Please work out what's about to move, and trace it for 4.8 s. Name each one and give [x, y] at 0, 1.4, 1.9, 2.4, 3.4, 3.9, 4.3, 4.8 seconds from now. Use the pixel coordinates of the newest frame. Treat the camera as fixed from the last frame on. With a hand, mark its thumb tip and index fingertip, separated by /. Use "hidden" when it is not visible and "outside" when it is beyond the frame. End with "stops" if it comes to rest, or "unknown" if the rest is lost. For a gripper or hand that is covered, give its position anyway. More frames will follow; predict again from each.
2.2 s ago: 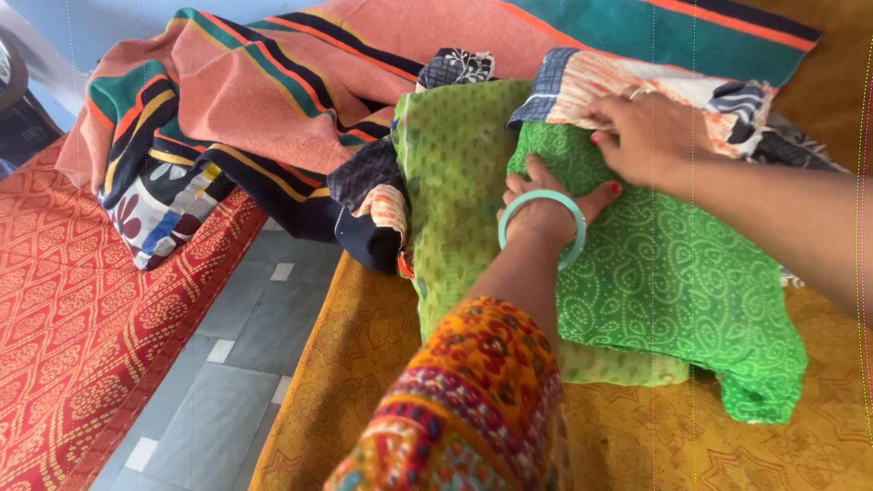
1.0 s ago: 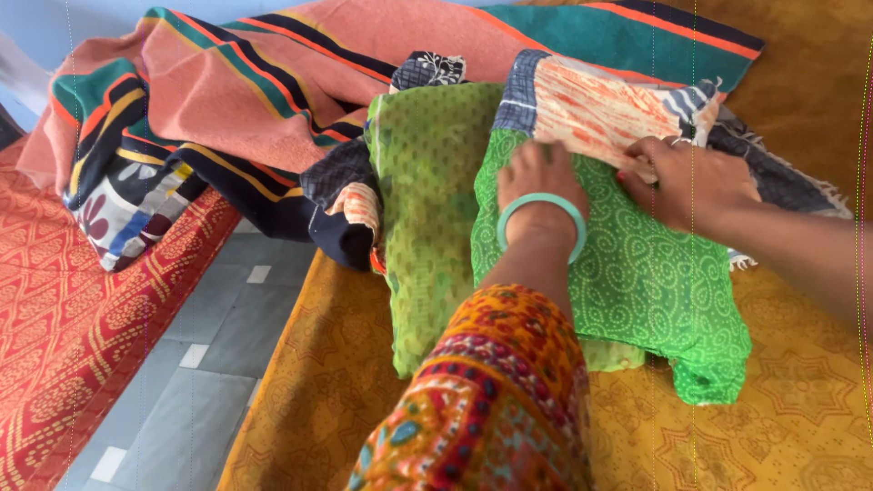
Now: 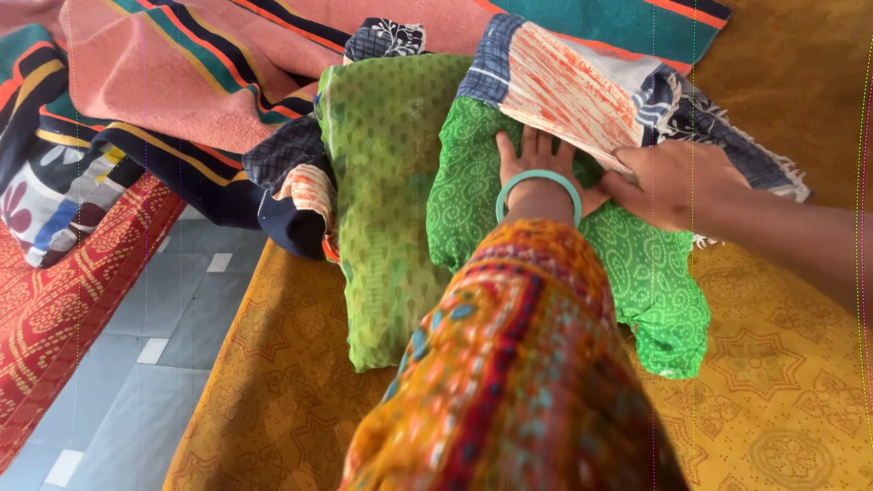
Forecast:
bright green paisley pillow: [580, 218] [624, 219] [595, 203] [595, 207] [604, 206] [616, 210] [614, 201] [602, 194]
orange, white and navy patchwork pillowcase: [593, 98] [622, 68] [599, 54] [591, 60] [577, 63] [598, 70] [597, 54] [576, 48]
left hand: [610, 196]/[566, 124] [524, 223]/[500, 169] [521, 163]/[473, 136] [504, 102]/[445, 120] [514, 158]/[465, 139] [501, 182]/[465, 151] [536, 140]/[471, 124] [542, 122]/[460, 127]
right hand: [605, 185]/[625, 174] [595, 165]/[577, 129] [539, 152]/[538, 98] [518, 121]/[527, 94] [559, 133]/[554, 107] [581, 141]/[580, 124] [576, 127]/[570, 108] [554, 76]/[556, 58]

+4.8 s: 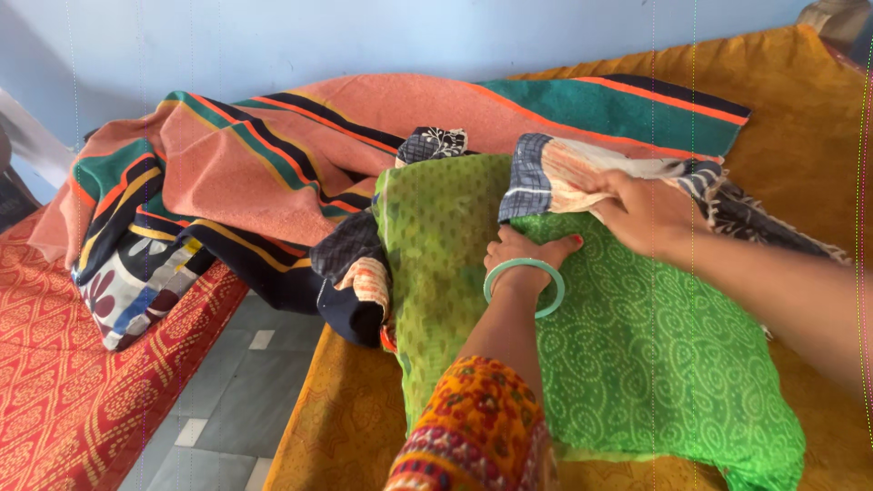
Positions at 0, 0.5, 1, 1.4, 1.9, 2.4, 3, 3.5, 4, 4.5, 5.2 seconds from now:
bright green paisley pillow: [648, 321] [645, 331] [653, 335] [663, 336] [680, 339] [682, 344] [662, 351] [662, 341] [675, 348] [669, 352] [667, 349]
orange, white and navy patchwork pillowcase: [621, 177] [620, 176] [630, 186] [634, 182] [654, 184] [660, 198] [651, 205] [649, 200] [660, 204] [652, 211] [649, 220]
left hand: [584, 242]/[501, 235] [593, 242]/[523, 229] [559, 264]/[526, 242] [590, 254]/[534, 229] [617, 264]/[564, 225] [609, 269]/[577, 235] [556, 271]/[517, 231] [566, 265]/[511, 247] [588, 267]/[515, 246] [581, 262]/[531, 245] [582, 257]/[534, 250]
right hand: [597, 202]/[600, 183] [582, 230]/[581, 171] [546, 244]/[540, 229] [582, 222]/[568, 183] [562, 202]/[544, 202] [541, 240]/[526, 241] [545, 255]/[521, 226] [548, 252]/[531, 236] [554, 241]/[549, 241] [581, 261]/[567, 245] [712, 277]/[741, 276]

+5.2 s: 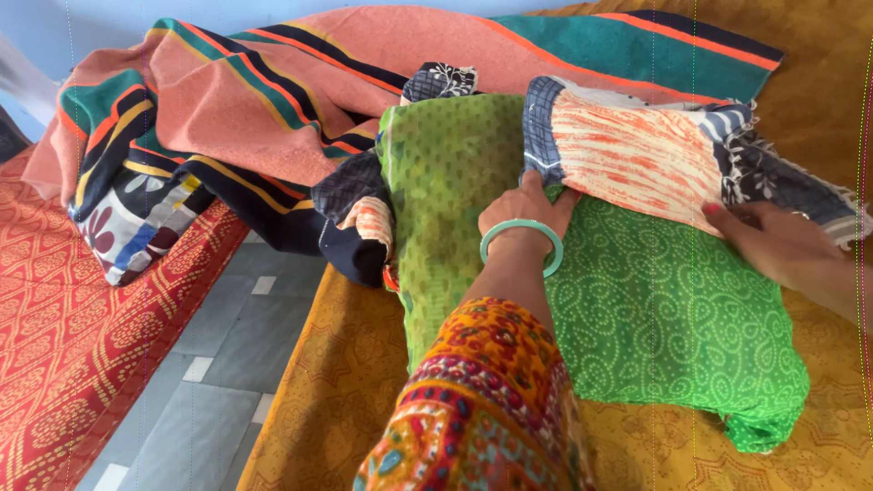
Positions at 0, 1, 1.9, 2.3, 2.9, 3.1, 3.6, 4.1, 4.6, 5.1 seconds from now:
bright green paisley pillow: [657, 280] [571, 238] [521, 269] [508, 268] [500, 269] [495, 264] [500, 257] stops
orange, white and navy patchwork pillowcase: [648, 157] [541, 96] [487, 146] [467, 144] [465, 144] [455, 138] [458, 136] [467, 132] [472, 130] [468, 137]
left hand: [578, 190]/[532, 186] [417, 163]/[395, 168] [638, 256]/[588, 194] [590, 263]/[539, 190] [567, 254]/[540, 191] [569, 263]/[541, 193] [572, 236]/[555, 192] [533, 178]/[532, 176] [536, 176]/[518, 161] [541, 186]/[524, 170]
right hand: [706, 211]/[736, 212] [612, 56]/[651, 37] [603, 156]/[606, 140] [583, 233]/[579, 221] [558, 238]/[568, 188] [564, 238]/[561, 194] [566, 237]/[562, 198] [496, 260]/[520, 180] [502, 256]/[531, 183] [501, 258]/[513, 205]

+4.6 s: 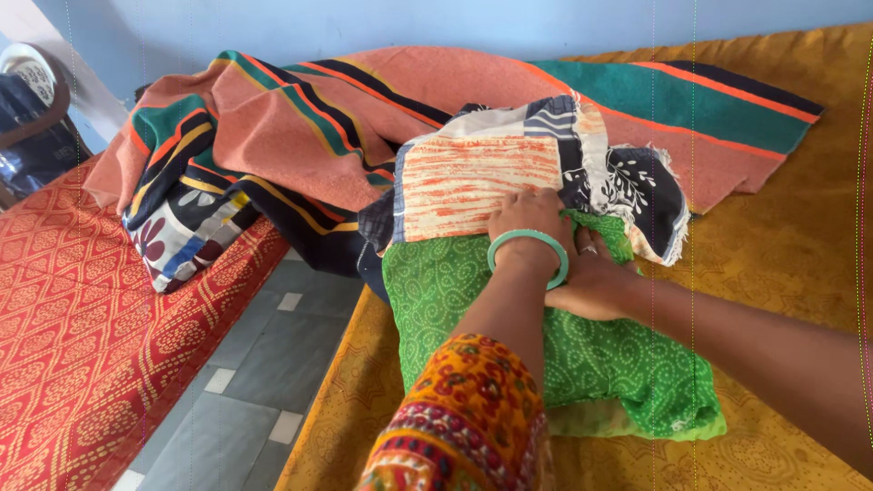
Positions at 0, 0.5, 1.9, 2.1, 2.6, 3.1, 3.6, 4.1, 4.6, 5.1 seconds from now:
bright green paisley pillow: [532, 293] [535, 298] [542, 290] [545, 290] [544, 288] [563, 296] [557, 297] [556, 297] [551, 302] [557, 306]
orange, white and navy patchwork pillowcase: [507, 177] [504, 183] [513, 177] [512, 177] [513, 176] [528, 175] [532, 186] [526, 193] stops
left hand: [567, 222]/[550, 207] [572, 232]/[556, 216] [601, 241]/[576, 227] [571, 244]/[549, 220] [510, 245]/[498, 224] [525, 230]/[503, 221] [539, 233]/[529, 242] [525, 271]/[503, 262] [431, 263]/[409, 251] [442, 254]/[432, 247]
right hand: [531, 295]/[561, 228] [530, 298]/[542, 248] [556, 289]/[546, 267] [553, 290]/[559, 240] [541, 284]/[569, 214] [513, 323]/[531, 223] [504, 324]/[547, 210] [510, 325]/[553, 217] [508, 332]/[553, 221] [507, 333]/[557, 220]

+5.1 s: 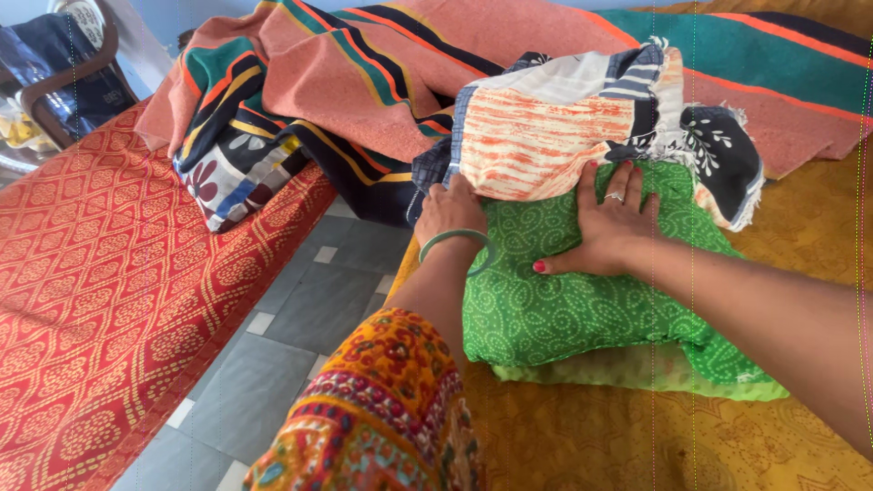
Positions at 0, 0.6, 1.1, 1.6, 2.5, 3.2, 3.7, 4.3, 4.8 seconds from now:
bright green paisley pillow: [593, 248] [586, 248] [588, 250] [586, 250] [575, 244] [573, 251] [574, 256] [586, 258] [604, 249]
orange, white and navy patchwork pillowcase: [566, 130] [559, 132] [560, 136] [559, 136] [539, 137] [528, 129] [526, 135] [537, 131] [551, 132]
left hand: [476, 196]/[465, 189] [475, 200]/[471, 225] [483, 218]/[468, 237] [506, 219]/[494, 187] [589, 192]/[559, 201] [578, 193]/[563, 163] [594, 176]/[582, 154] [569, 195]/[583, 170] [460, 227]/[431, 214]
right hand: [540, 274]/[598, 159] [542, 277]/[593, 159] [545, 276]/[592, 160] [544, 276]/[592, 160] [559, 249]/[568, 191] [628, 223]/[669, 171] [631, 222]/[663, 164] [625, 202]/[607, 162] [645, 195]/[647, 177]

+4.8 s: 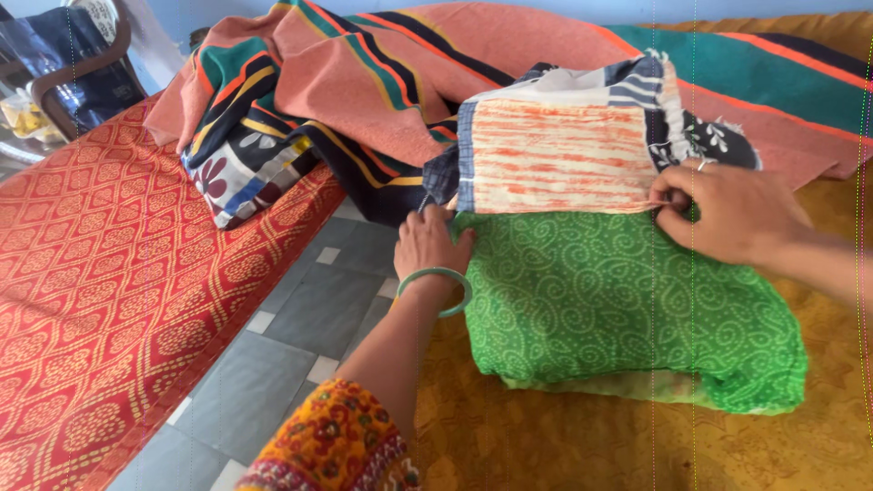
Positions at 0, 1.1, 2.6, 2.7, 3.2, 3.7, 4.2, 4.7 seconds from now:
bright green paisley pillow: [614, 266] [565, 246] [543, 237] [545, 237] [553, 250] [553, 249] [566, 244] [568, 248]
orange, white and navy patchwork pillowcase: [573, 147] [529, 134] [511, 129] [511, 128] [511, 147] [515, 145] [522, 141] [523, 135]
left hand: [471, 232]/[442, 216] [468, 240]/[452, 225] [440, 247]/[451, 244] [442, 247]/[449, 244] [450, 253]/[456, 246] [450, 254]/[441, 236] stops
right hand: [659, 217]/[662, 200] [488, 227]/[478, 189] [453, 181]/[452, 164] [452, 179]/[458, 175] [440, 227]/[450, 232] [436, 221]/[422, 192] [438, 220]/[433, 224] [437, 224]/[437, 225]

